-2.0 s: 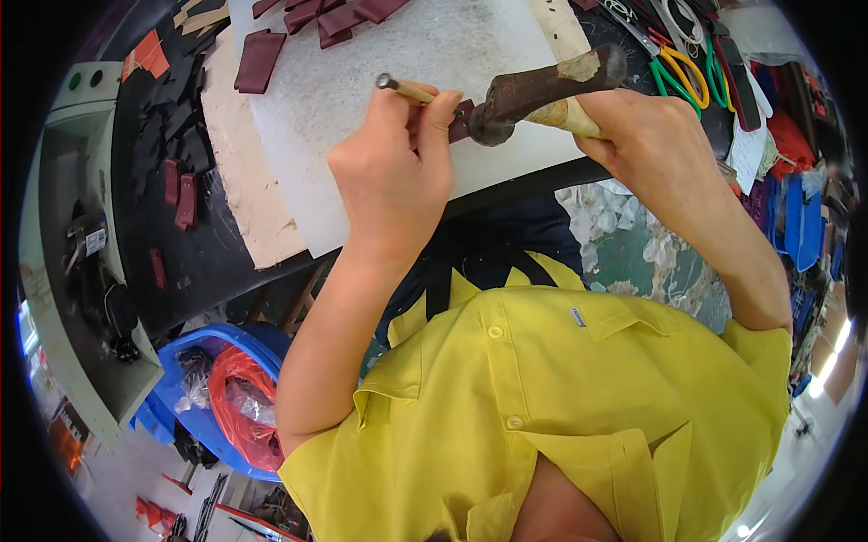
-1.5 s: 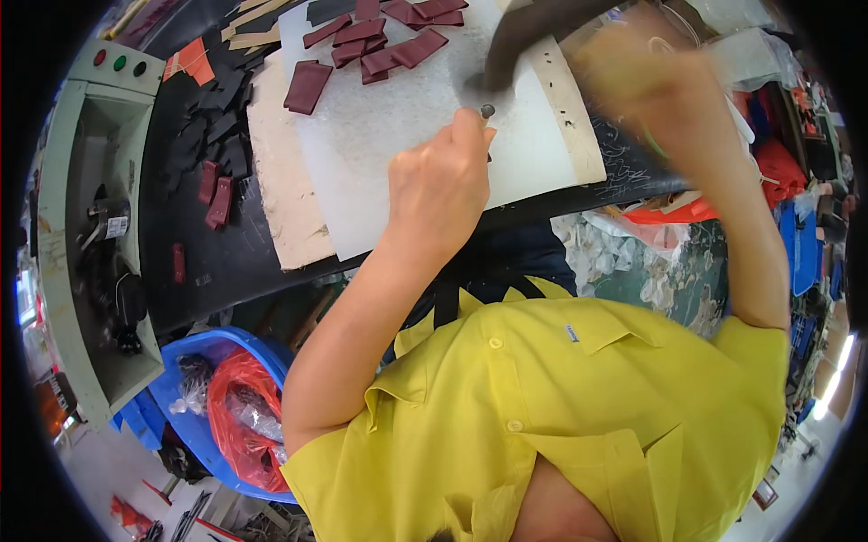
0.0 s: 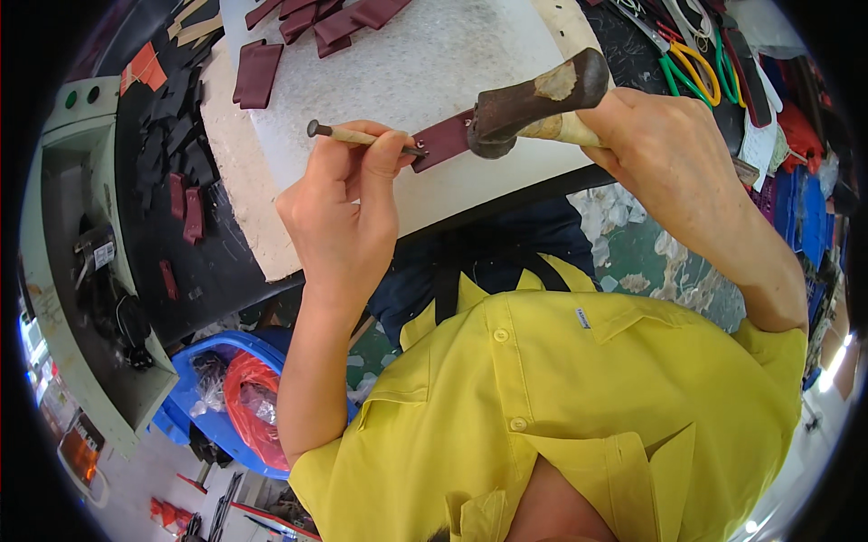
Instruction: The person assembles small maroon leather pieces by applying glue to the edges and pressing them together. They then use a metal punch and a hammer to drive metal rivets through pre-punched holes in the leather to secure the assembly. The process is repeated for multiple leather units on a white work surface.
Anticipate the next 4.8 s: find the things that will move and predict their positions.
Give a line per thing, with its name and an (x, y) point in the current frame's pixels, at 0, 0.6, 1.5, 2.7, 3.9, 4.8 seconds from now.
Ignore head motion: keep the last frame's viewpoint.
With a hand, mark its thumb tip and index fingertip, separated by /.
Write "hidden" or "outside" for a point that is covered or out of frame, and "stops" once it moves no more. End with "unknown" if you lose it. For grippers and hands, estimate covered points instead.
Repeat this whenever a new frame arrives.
hammer with wooden handle: (542, 119) (558, 61) (515, 113) (790, 94) (673, 75) (673, 75)
metal punch with taped shaft: (361, 138) (414, 141) (391, 152) (413, 106) (399, 171) (210, 197)
maroon template with four holes: (443, 140) (443, 140) (443, 140) (443, 140) (519, 37) (522, 38)
maroon leather piece: hidden hidden hidden hidden (447, 144) (172, 188)
left hand: (387, 137)/(385, 140) (426, 144)/(408, 159) (410, 149)/(399, 153) (425, 125)/(405, 135) (408, 173)/(398, 148) (233, 165)/(209, 157)
right hand: (597, 143)/(586, 117) (599, 95)/(623, 74) (567, 127)/(577, 113) outside (535, 31)/(533, 17) outside

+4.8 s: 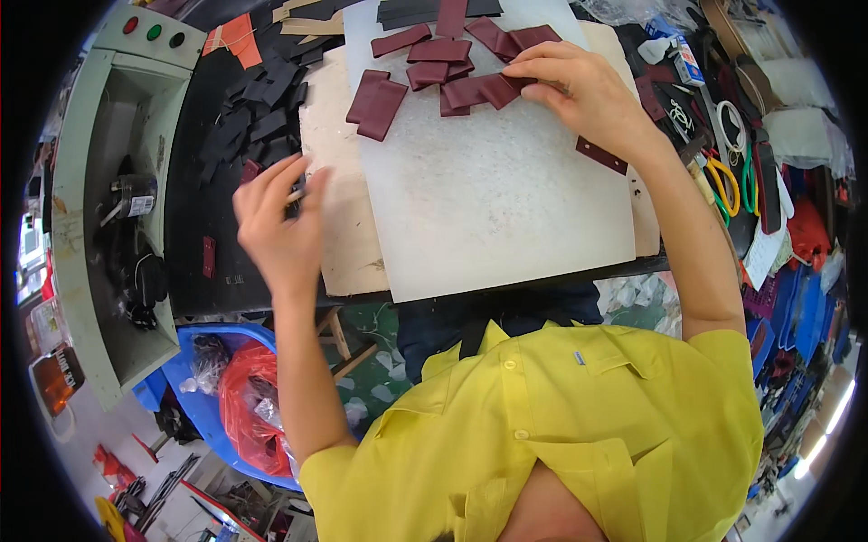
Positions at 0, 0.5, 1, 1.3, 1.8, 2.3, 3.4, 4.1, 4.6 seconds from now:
metal punch with taped shaft: (293, 198) (369, 212) (472, 268) (466, 264) (477, 282) (480, 281) (484, 270) stops
maroon template with four holes: (602, 154) (602, 154) (602, 154) (602, 154) (602, 154) (602, 154) (533, 230) stops
maroon leather piece: (252, 173) (271, 209) stops
maroon leather piece: (507, 85) (526, 186) (534, 235) (529, 234) (531, 232) (530, 231) hidden hidden hidden
maroon leather piece: (384, 110) (424, 146) hidden hidden hidden hidden hidden hidden hidden
left hand: (324, 177)/(303, 161) (396, 178)/(391, 156) (496, 253)/(487, 211) (503, 258)/(484, 209) (491, 254)/(504, 239) (489, 255)/(499, 236) (497, 249)/(505, 235) (491, 249)/(508, 236) (488, 249)/(504, 237)
right hand: (527, 87)/(512, 69) (559, 191)/(557, 176) (554, 222)/(551, 219) (546, 221)/(549, 220) (555, 247)/(559, 206) (554, 247)/(563, 223) (551, 225)/(552, 221) (548, 221)/(557, 207) (562, 243)/(564, 230)

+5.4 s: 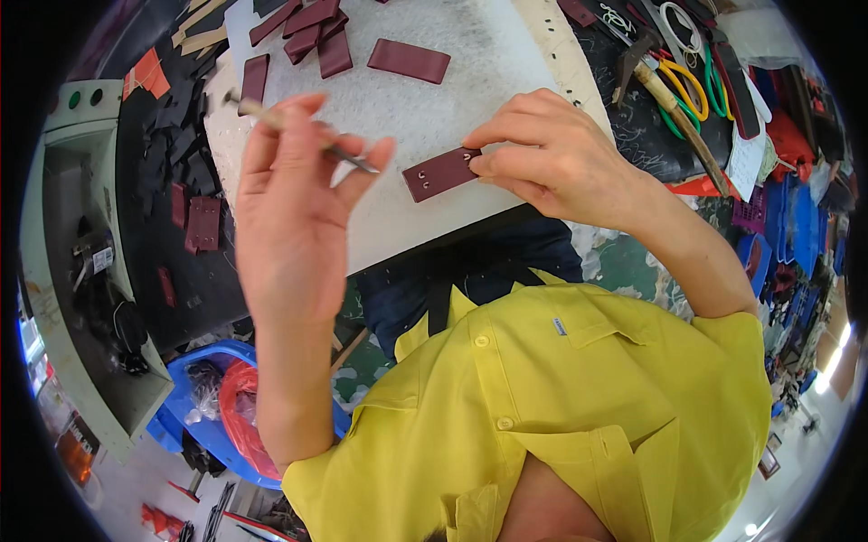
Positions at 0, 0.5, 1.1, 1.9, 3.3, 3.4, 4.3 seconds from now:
hammer with wooden handle: (660, 93) (660, 93) (660, 93) hidden (555, 138) (555, 139) (615, 69)
metal punch with taped shaft: (301, 131) (404, 142) (414, 155) (482, 137) (422, 131) (420, 131) (462, 121)
maroon template with four holes: (442, 173) (457, 171) (468, 171) stops
left hand: (284, 128)/(317, 100) (432, 141)/(429, 144) (454, 157)/(436, 164) (483, 153)/(460, 167) (455, 139)/(435, 149) (456, 138)/(435, 150) (476, 137)/(456, 149)
right hand: (498, 174)/(494, 169) (492, 178)/(492, 167) (555, 114)/(556, 89) (818, 183)/(781, 135) (571, 165)/(599, 145) (571, 164)/(599, 145) (620, 116)/(656, 102)

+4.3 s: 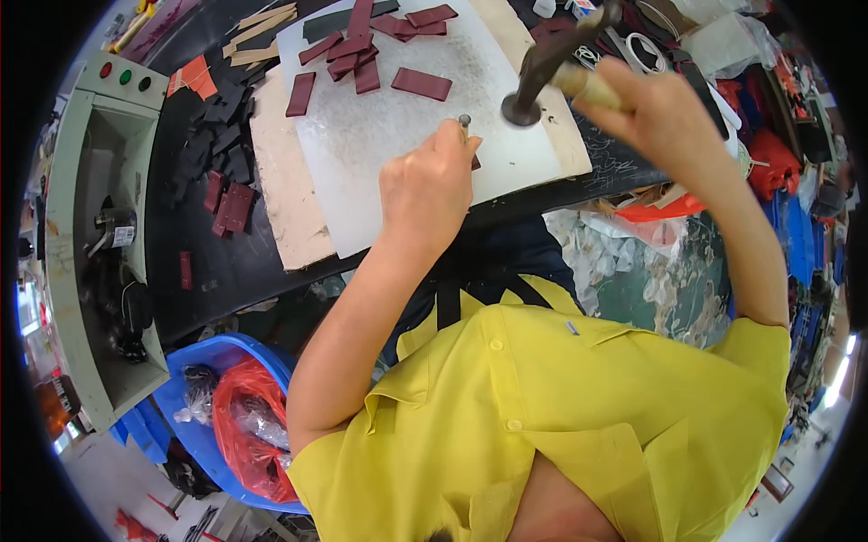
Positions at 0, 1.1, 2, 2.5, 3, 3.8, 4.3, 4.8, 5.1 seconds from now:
hammer with wooden handle: (570, 79) (523, 151) (641, 81) (499, 141) (505, 146) (508, 71) (595, 83) stops
metal punch with taped shaft: (464, 129) (390, 157) (436, 152) (418, 162) (387, 146) (429, 143) (435, 142) (435, 200) (446, 138)
left hand: (475, 142)/(459, 149) (414, 162)/(402, 170) (438, 168)/(426, 171) (432, 167)/(420, 167) (411, 148)/(404, 152) (436, 159)/(423, 161) (437, 157)/(424, 151) (425, 187)/(425, 177) (445, 130)/(435, 114)
right hand: (579, 115)/(604, 100) (560, 172)/(561, 147) (568, 92)/(563, 77) (530, 160)/(541, 138) (533, 165)/(542, 142) (567, 68)/(582, 57) (530, 119)/(533, 105) (519, 81)/(517, 72) (517, 84)/(509, 68)

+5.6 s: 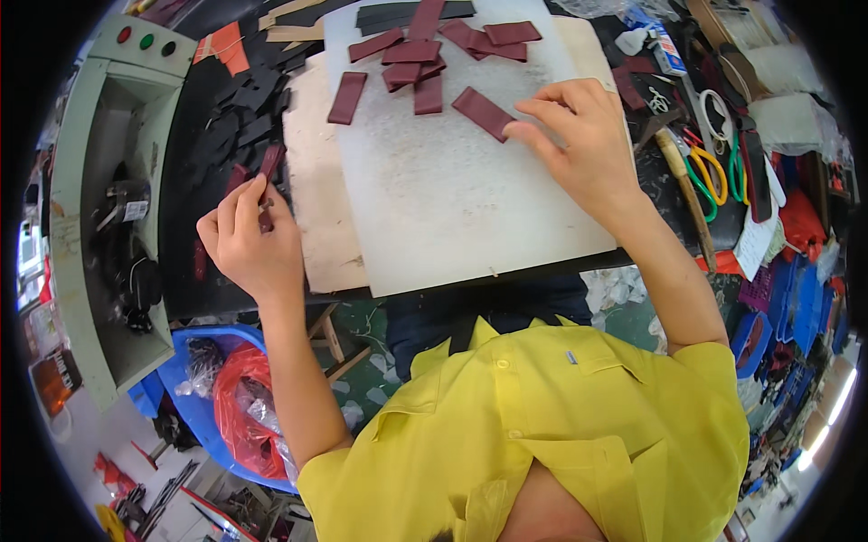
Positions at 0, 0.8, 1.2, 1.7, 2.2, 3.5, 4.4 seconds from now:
metal punch with taped shaft: (263, 210) (307, 155) (469, 239) (453, 259) (464, 254) (447, 261) (456, 266)
maroon leather piece: (270, 165) (269, 187) (269, 196) stops
maroon leather piece: (484, 114) (557, 174) (565, 193) (510, 215) (509, 215) (509, 215) (500, 216)
maroon leather piece: (347, 98) (336, 104) (510, 214) hidden hidden hidden hidden
left hand: (279, 194)/(277, 173) (333, 137)/(323, 127) (483, 216)/(480, 191) (479, 240)/(459, 178) (473, 242)/(485, 224) (468, 238)/(481, 221) (466, 242)/(479, 227)
right hand: (528, 127)/(533, 111) (571, 217)/(566, 199) (583, 200)/(576, 187) (527, 203)/(526, 202) (539, 225)/(546, 204) (549, 226)/(535, 206) (542, 227)/(543, 214)

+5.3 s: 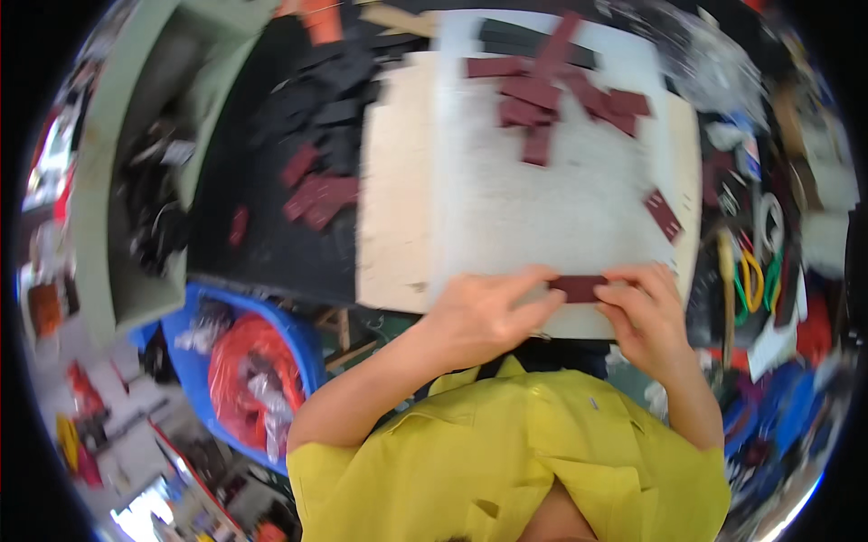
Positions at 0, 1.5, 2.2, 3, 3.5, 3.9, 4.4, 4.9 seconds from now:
metal punch with taped shaft: (540, 335) (499, 329) (498, 328) (505, 323) stops
maroon leather piece: (578, 289) (553, 282) (554, 282) (564, 279) stops
maroon leather piece with metal buckle: hidden (707, 248) (721, 249) (703, 241) (624, 277) (618, 275) (632, 266) (714, 253)
left hand: (534, 305)/(554, 296) (515, 294)/(539, 290) (518, 293)/(541, 292) (523, 291)/(547, 286) stops
right hand: (605, 310)/(605, 297) (721, 232)/(717, 215) (731, 271)/(737, 243) (719, 269)/(721, 237) (652, 278)/(641, 260) (645, 278)/(633, 259) (664, 266)/(654, 245) (684, 238)/(689, 218)

